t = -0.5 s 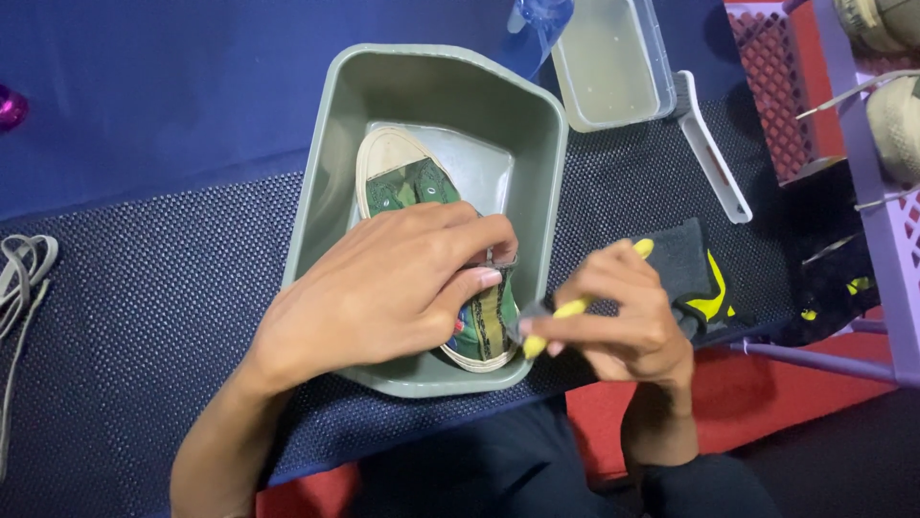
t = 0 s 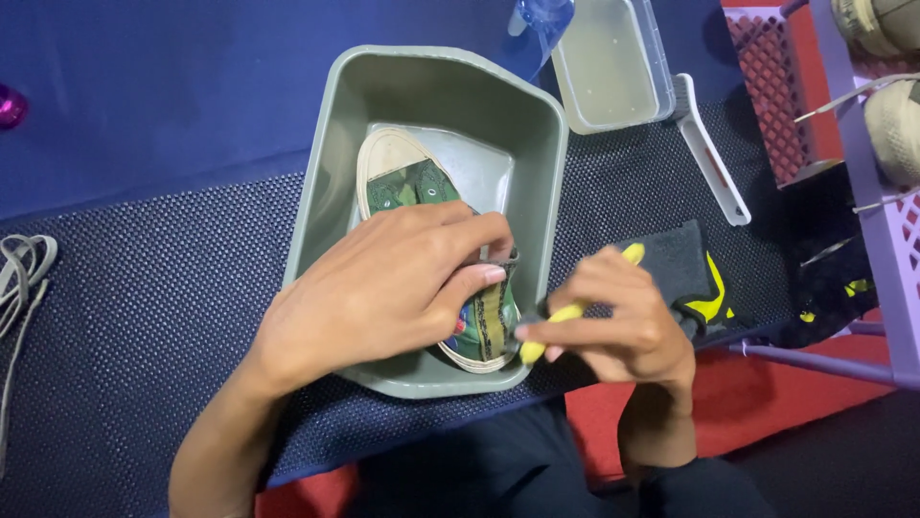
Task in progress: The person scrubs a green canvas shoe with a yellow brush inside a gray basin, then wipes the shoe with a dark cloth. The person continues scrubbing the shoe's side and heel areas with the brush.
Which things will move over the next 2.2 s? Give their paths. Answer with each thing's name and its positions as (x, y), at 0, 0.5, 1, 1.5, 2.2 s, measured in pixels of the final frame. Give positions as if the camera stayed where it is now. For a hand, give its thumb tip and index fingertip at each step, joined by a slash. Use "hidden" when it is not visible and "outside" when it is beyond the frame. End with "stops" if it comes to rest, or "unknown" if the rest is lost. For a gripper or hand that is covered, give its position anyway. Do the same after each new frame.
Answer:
yellow brush: (579, 304) (591, 331) (593, 357) (588, 367) (609, 311)
left hand: (488, 271)/(481, 274) (502, 266)/(460, 269) (510, 264)/(477, 266) (513, 270)/(486, 268) (510, 260)/(497, 271)
right hand: (548, 328)/(519, 334) (557, 364)/(508, 348) (528, 368)/(493, 352) (506, 370)/(469, 348) (545, 309)/(497, 296)

